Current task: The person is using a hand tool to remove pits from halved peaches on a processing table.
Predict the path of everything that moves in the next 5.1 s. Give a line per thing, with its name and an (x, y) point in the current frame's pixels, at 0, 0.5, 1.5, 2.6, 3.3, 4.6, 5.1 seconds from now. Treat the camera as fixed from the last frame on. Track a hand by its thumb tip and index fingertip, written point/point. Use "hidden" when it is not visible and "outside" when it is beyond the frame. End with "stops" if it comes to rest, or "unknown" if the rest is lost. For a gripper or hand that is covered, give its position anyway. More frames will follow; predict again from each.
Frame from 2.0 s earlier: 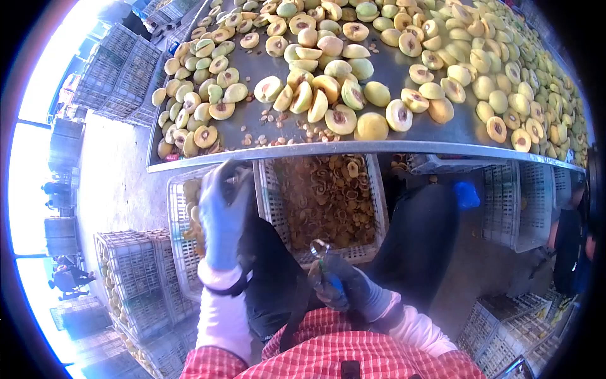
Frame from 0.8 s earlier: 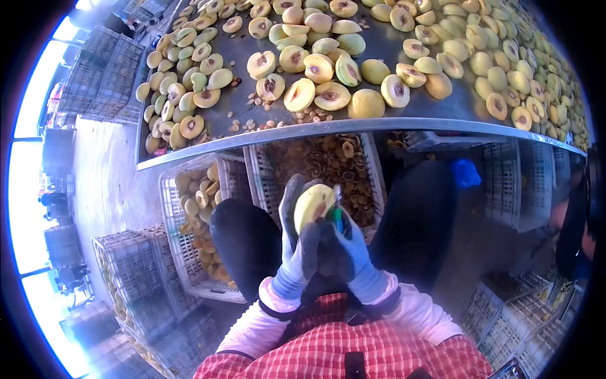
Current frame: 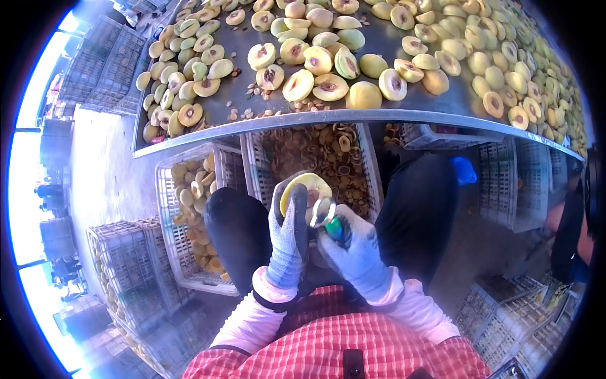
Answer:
pitting tool with green and blue handle: (331, 225) (333, 224) (330, 234) (340, 204) (335, 224) (396, 164) (397, 160)
pale yellow peach half: (307, 196) (315, 205) (188, 205) hidden hidden hidden hidden
yellow peach half: (298, 85) (298, 85) (298, 85) (331, 178) (185, 191) hidden hidden
small peach half with dark pit: (270, 77) (270, 77) (270, 77) (270, 77) (270, 77) hidden (334, 167)
left hand: (300, 190)/(303, 179) (308, 199)/(311, 185) (201, 210)/(179, 205) (329, 169)/(333, 155) (191, 191)/(180, 181) (320, 175)/(310, 168) (342, 175)/(337, 165)
right hand: (317, 234)/(325, 219) (324, 231)/(330, 220) (337, 220)/(325, 249) (330, 209)/(329, 206) (342, 213)/(322, 233) (391, 162)/(378, 159) (388, 159)/(379, 158)

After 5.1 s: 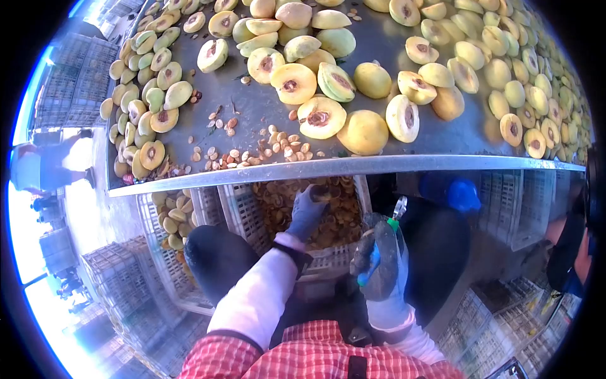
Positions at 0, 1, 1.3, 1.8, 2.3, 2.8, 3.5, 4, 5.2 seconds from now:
pitting tool with green and blue handle: (391, 226) (312, 304) (316, 307) (330, 333) (306, 290) (330, 266) (339, 282) (324, 312) (300, 340)
small peach half with dark pit: (320, 193) (288, 322) (297, 329) (316, 310) hidden hidden hidden hidden hidden
pale peach half with dark pit: (402, 118) (402, 118) (402, 118) (402, 118) (402, 118) (348, 126) (301, 296) (305, 304) (220, 284)
golden peach half with red pit: (417, 87) (417, 87) (417, 87) (417, 87) (417, 87) (352, 87) (286, 139) stops
yellow peach half with brown pit: (321, 117) (321, 117) (321, 117) (321, 117) (321, 117) (246, 125) (204, 142) stops
orange-yellow peach half: (294, 83) (294, 83) (294, 83) (294, 83) (294, 83) (251, 84) (199, 109) stops
round yellow-green peach half: (372, 80) (372, 80) (372, 80) (372, 80) (372, 80) (302, 81) (269, 105) stops
green peach half with pit: (336, 81) (336, 81) (336, 81) (336, 81) (336, 81) (273, 93) (228, 111) stops
left hand: (329, 205)/(324, 190) (270, 297)/(281, 265) (286, 299)/(296, 275) (289, 276)/(313, 272) (247, 213)/(208, 180) (354, 143)/(359, 108) (300, 295)/(301, 263) (286, 306)/(295, 273) (218, 284)/(201, 273)
right hand: (380, 227)/(370, 218) (302, 316)/(313, 303) (306, 318)/(312, 303) (339, 312)/(323, 348) (314, 279)/(298, 299) (342, 265)/(324, 272) (325, 293)/(326, 279) (312, 322)/(319, 311) (309, 339)/(300, 355)

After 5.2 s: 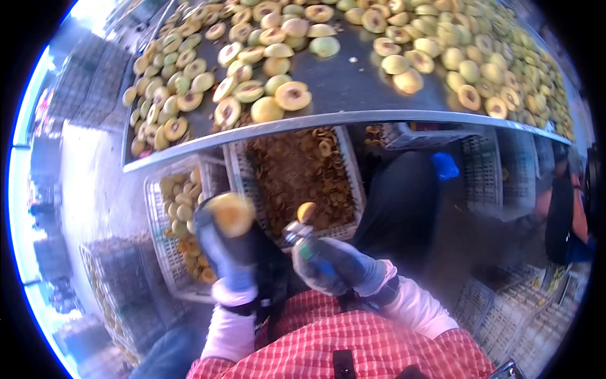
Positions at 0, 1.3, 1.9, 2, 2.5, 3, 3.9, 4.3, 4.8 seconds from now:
pitting tool with green and blue handle: (304, 246) (350, 163) (324, 218) (324, 219) (335, 226) (340, 225) (332, 242) (311, 237) (321, 201)
golden peach half with red pit: (294, 96) (315, 163) (305, 201) (307, 203) (324, 209) (333, 207) (320, 217) (173, 212) hidden
large yellow peach half: (267, 110) (267, 110) (267, 110) (267, 110) (267, 110) (267, 110) (267, 110) (267, 110) (274, 93)
left hand: (230, 214)/(214, 207) (311, 149)/(309, 146) (295, 188)/(302, 177) (297, 190)/(304, 180) (324, 202)/(322, 188) (333, 197)/(330, 186) (298, 204)/(318, 201) (182, 203)/(166, 196) (284, 107)/(268, 93)
right hand: (313, 242)/(305, 269) (341, 167)/(342, 171) (314, 226)/(324, 215) (314, 228)/(324, 216) (323, 231)/(325, 225) (330, 230)/(324, 234) (342, 225)/(336, 256) (320, 227)/(302, 248) (330, 203)/(310, 214)

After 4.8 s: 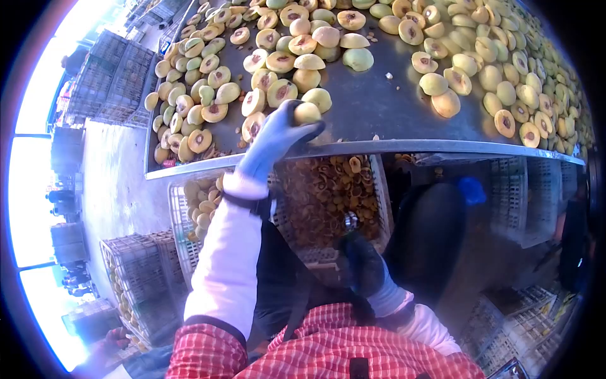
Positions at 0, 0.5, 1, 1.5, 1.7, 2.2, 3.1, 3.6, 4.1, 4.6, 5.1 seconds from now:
pitting tool with green and blue handle: (350, 233) (360, 236) (356, 236) (359, 246) (363, 238) (341, 257) (344, 263) (340, 262) (339, 273) (331, 245) (356, 217)
large yellow peach half: (306, 114) (335, 225) (315, 238) (324, 247) (328, 244) (287, 242) (321, 249) (333, 245) (301, 248) hidden hidden
yellow peach half with brown pit: (253, 127) (253, 127) (253, 127) (253, 127) (253, 127) (253, 127) (253, 127) (253, 127) (253, 127) (253, 127) (306, 191)
left hand: (317, 132)/(299, 113) (321, 240)/(324, 195) (319, 235)/(314, 218) (327, 251)/(311, 227) (332, 253)/(312, 228) (271, 246)/(274, 218) (318, 252)/(307, 224) (337, 244)/(338, 221) (277, 246)/(290, 239) (239, 160)/(219, 143) (316, 197)/(291, 174)
right hand: (359, 236)/(338, 245) (340, 248)/(347, 240) (341, 244)/(347, 236) (345, 252)/(351, 239) (351, 247)/(356, 235) (327, 268)/(329, 266) (330, 272)/(332, 258) (345, 272)/(333, 293) (346, 262)/(335, 292) (337, 245)/(318, 249) (346, 228)/(343, 213)

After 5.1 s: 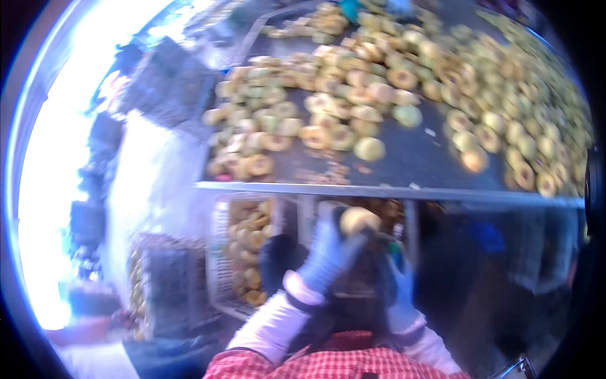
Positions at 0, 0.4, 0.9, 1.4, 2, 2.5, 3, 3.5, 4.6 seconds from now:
pitting tool with green and blue handle: (394, 248) (368, 262) (370, 263) (372, 272) (374, 285) (377, 302) (372, 269) (389, 239) (377, 286)
yellow peach half with brown pit: (359, 222) (345, 264) (342, 275) (333, 271) (362, 270) (373, 278) hidden hidden hidden
orange-yellow peach half: (315, 136) (315, 136) (315, 136) (315, 136) (315, 136) (315, 136) (315, 136) (322, 148) (365, 269)
left hand: (367, 227)/(349, 206) (346, 277)/(335, 252) (349, 281)/(338, 263) (334, 272)/(327, 251) (362, 264)/(365, 249) (358, 264)/(379, 263) (307, 170)/(289, 152) (326, 158)/(309, 150) (359, 263)/(363, 254)
right hand: (385, 256)/(383, 245) (362, 274)/(354, 256) (356, 276)/(364, 260) (365, 286)/(366, 268) (364, 291)/(366, 283) (386, 288)/(375, 315) (378, 271)/(359, 275) (387, 240)/(373, 240) (371, 292)/(376, 284)

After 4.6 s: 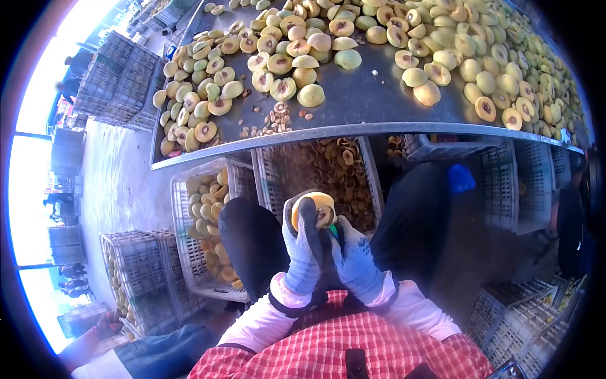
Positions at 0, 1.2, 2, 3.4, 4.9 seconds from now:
pitting tool with green and blue handle: (332, 229) (336, 247) (337, 243) (351, 203) (359, 209)
orange-yellow peach half: (314, 211) (324, 216) (295, 220) hidden hidden
round yellow-green peach half: (311, 96) (311, 96) (311, 96) (324, 194) (331, 219)
left hand: (304, 204)/(310, 196) (336, 216)/(332, 196) (282, 213)/(302, 212) (318, 185)/(321, 177) (325, 207)/(332, 195)
right hand: (326, 236)/(331, 227) (341, 233)/(332, 257) (340, 233)/(325, 258) (337, 212)/(340, 207) (344, 219)/(354, 205)

